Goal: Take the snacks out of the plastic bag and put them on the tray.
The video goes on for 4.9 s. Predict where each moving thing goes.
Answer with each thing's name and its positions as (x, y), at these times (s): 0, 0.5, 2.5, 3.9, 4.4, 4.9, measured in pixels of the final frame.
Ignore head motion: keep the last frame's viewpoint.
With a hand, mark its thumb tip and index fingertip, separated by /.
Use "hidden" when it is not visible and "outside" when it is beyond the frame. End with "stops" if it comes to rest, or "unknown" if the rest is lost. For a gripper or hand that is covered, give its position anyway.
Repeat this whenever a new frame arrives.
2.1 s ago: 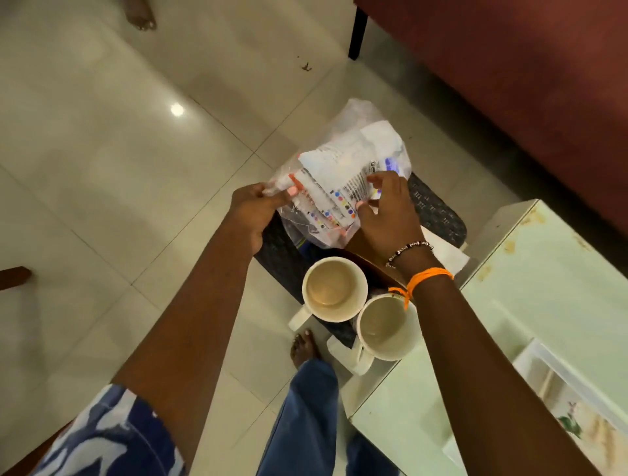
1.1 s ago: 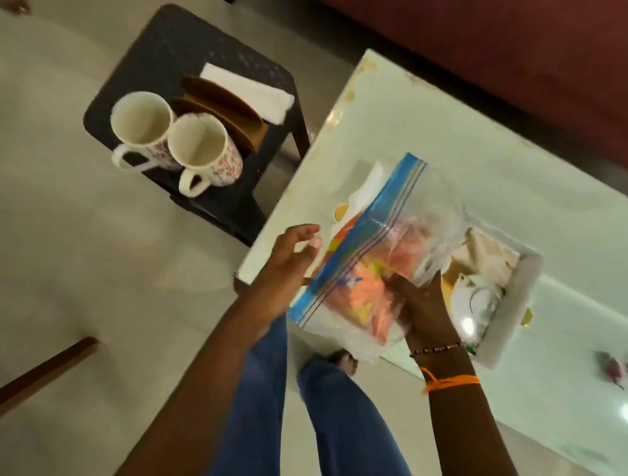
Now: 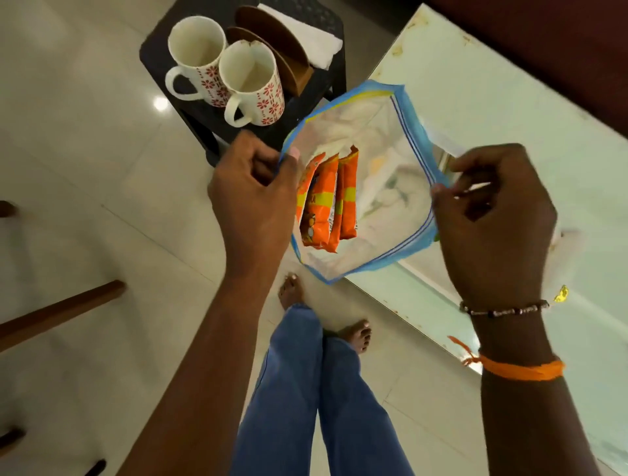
clear zip bag with blue seal: (361, 182) (376, 201) (405, 232) (433, 237) (426, 213) (398, 232)
left hand: (295, 145)/(281, 161) (329, 182)/(313, 193) (352, 221)/(343, 198) (453, 248)/(451, 222) (375, 218)/(369, 182) (354, 215)/(345, 186)
right hand: (437, 184)/(448, 163) (310, 196)/(313, 202) (319, 227)/(323, 234) unknown

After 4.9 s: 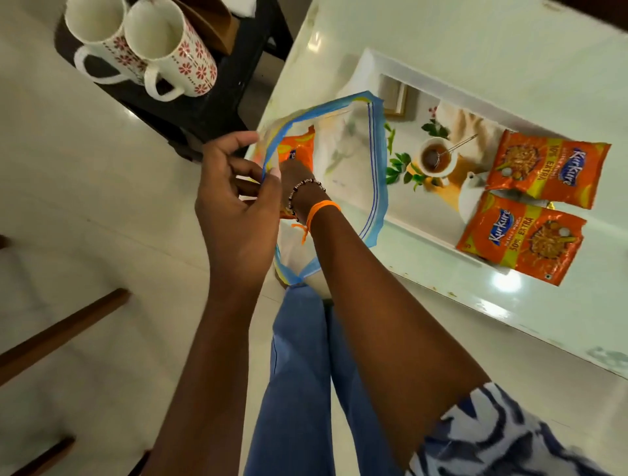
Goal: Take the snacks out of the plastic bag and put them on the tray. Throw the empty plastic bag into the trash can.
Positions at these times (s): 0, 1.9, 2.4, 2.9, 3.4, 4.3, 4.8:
clear zip bag with blue seal: (329, 172) (329, 143) (374, 149) (399, 151) (396, 172) (520, 385) outside
orange Kurkure snack packet: hidden (293, 139) (488, 144) (476, 141) (472, 149) stops
left hand: (276, 163)/(256, 132) (317, 159)/(332, 155) (383, 157)/(392, 119) (407, 186)/(409, 129) (433, 196)/(411, 136) (451, 309)/(466, 298) outside
right hand: (276, 164)/(277, 163) (310, 176)/(309, 187) (523, 149)/(543, 143) (505, 179)/(507, 148) (372, 255)/(389, 220) (550, 398)/(587, 386) outside

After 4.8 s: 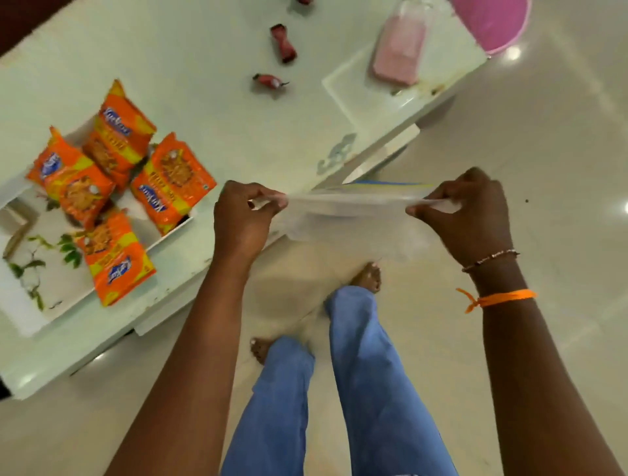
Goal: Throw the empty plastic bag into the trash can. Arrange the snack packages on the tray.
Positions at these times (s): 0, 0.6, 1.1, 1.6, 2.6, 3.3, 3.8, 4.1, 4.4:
clear zip bag with blue seal: (353, 216) (525, 56) outside outside outside hidden hidden hidden hidden
orange Kurkure snack packet: (114, 255) (114, 255) (114, 255) (114, 255) (114, 255) (114, 255) (113, 255) (122, 253) (127, 254)
left hand: (282, 198)/(282, 191) (468, 105)/(478, 57) (484, 10)/outside outside (324, 8)/outside (73, 298)/(55, 291) (84, 281)/(77, 266) (90, 279)/(95, 263) (55, 243)/(60, 226)
right hand: (406, 208)/(421, 201) (545, 93)/(588, 72) (545, 27)/(543, 10) outside outside (89, 263)/(89, 277) (128, 252)/(114, 235) (128, 248)/(126, 231) (97, 197)/(96, 182)

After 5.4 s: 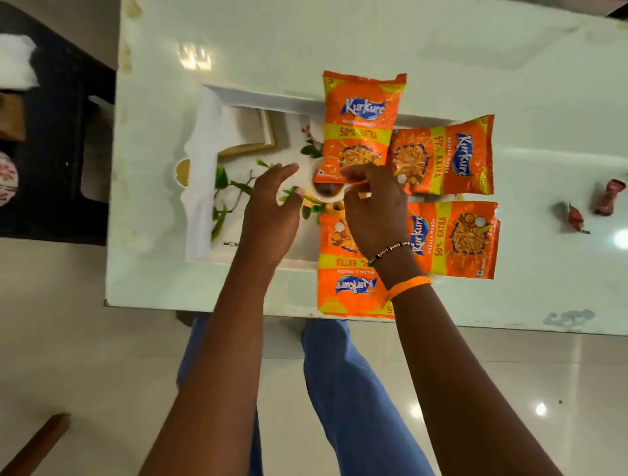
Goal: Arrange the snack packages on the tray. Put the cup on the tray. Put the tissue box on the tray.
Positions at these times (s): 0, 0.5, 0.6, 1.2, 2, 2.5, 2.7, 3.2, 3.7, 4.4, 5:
white mug with red flowers: outside outside outside outside (140, 219) (229, 226) (229, 227) (230, 226) (236, 232) stops
white mug with red flowers: outside outside outside outside (239, 215) (304, 231) (304, 234) (301, 232) (293, 237) stops
brown wooden napkin holder: (12, 118) (12, 118) (12, 118) (12, 118) (12, 118) (12, 118) (12, 118) (12, 118) (12, 118) outside (193, 147)
left hand: (296, 188)/(297, 160) outside outside outside (126, 265)/(133, 302) (213, 263)/(216, 294) (213, 265)/(219, 293) (201, 267)/(216, 273) outside/(17, 219) outside (41, 159)/(39, 128)
right hand: (352, 192)/(345, 173) (13, 188)/outside outside outside (230, 251)/(195, 287) (304, 262)/(282, 287) (304, 263)/(283, 287) (303, 264)/(300, 278) (57, 207)/(58, 218) outside (176, 170)/(188, 121)

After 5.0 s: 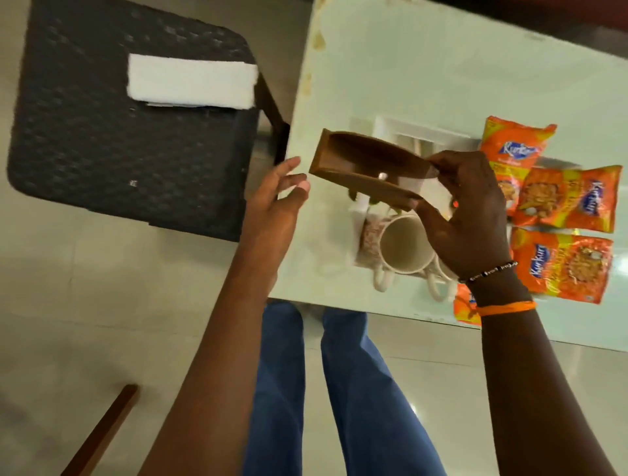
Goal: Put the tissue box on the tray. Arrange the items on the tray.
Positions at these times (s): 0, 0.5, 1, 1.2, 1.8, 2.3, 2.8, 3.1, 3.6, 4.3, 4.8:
orange Kurkure snack packet: (510, 157) (510, 157) (510, 157) (510, 157) (510, 157) (510, 157) (510, 157) (510, 157) (500, 166) (502, 151) (510, 154)
brown wooden napkin holder: (371, 169) (416, 194) (416, 200) stops
folded white tissues: (192, 82) (192, 82) (192, 82) (192, 82) (190, 82) (296, 118) (447, 195) (437, 206) stops
left hand: (307, 180)/(305, 155) (385, 196)/(389, 200) (380, 197)/(391, 218) (367, 194)/(378, 209) (161, 121)/(177, 118) (242, 110)/(233, 99) (385, 196)/(411, 182) (381, 206)/(392, 186) (486, 163)/(476, 139) (501, 177)/(489, 138) (515, 192)/(522, 159)
right hand: (413, 199)/(430, 162) (454, 218)/(464, 187) (448, 216)/(454, 184) (436, 199)/(441, 170) (224, 89)/(235, 94) (338, 114)/(339, 96) (478, 207)/(484, 189) (471, 220)/(475, 206) (535, 197)/(537, 180) (612, 191)/(618, 174) (624, 188)/(622, 191)

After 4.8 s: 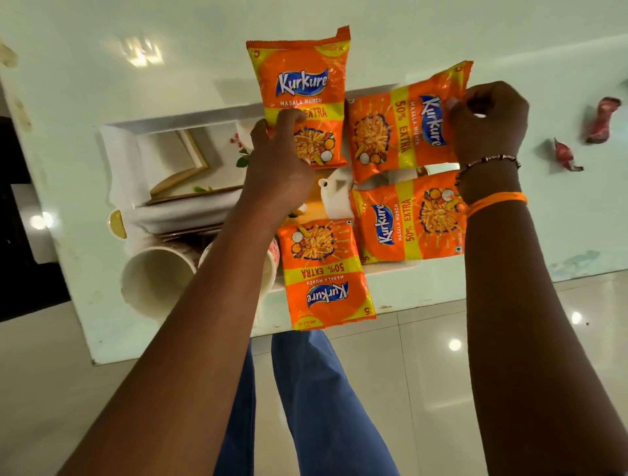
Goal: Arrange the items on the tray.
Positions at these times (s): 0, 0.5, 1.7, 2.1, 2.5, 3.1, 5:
orange Kurkure snack packet: (410, 218) (410, 218) (424, 220) (416, 221) (416, 221) (416, 221) (571, 99)
orange Kurkure snack packet: (408, 126) (418, 129) (418, 129) (418, 129) (418, 129) (418, 129) outside
orange Kurkure snack packet: (324, 273) (324, 273) (324, 273) (325, 264) (322, 254) (332, 253) (449, 146)
orange Kurkure snack packet: (302, 103) (312, 102) (312, 109) (312, 109) (312, 109) (312, 109) outside
white mug with red flowers: (159, 281) (159, 281) (159, 281) (159, 281) (159, 281) (159, 281) (297, 132)
white mug with red flowers: (240, 263) (240, 263) (240, 263) (240, 263) (240, 263) (240, 263) (382, 120)
brown wooden napkin holder: (191, 213) (191, 213) (191, 213) (191, 213) (191, 213) (191, 213) (333, 69)
folded white tissues: (186, 214) (186, 214) (186, 214) (186, 214) (186, 214) (186, 214) (341, 67)
white printed serving tray: (270, 196) (270, 196) (270, 196) (270, 196) (270, 196) (270, 196) (400, 74)
left hand: (306, 156)/(302, 109) (336, 167)/(328, 112) (382, 219)/(370, 168) (361, 292)/(348, 239) (343, 304)/(337, 251) (212, 358)/(213, 352) (293, 194)/(285, 176)
right hand: (452, 96)/(461, 97) (497, 98)/(499, 102) (472, 160)/(477, 165) (402, 260)/(406, 259) (362, 287)/(370, 277) (417, 288)/(428, 272) unknown

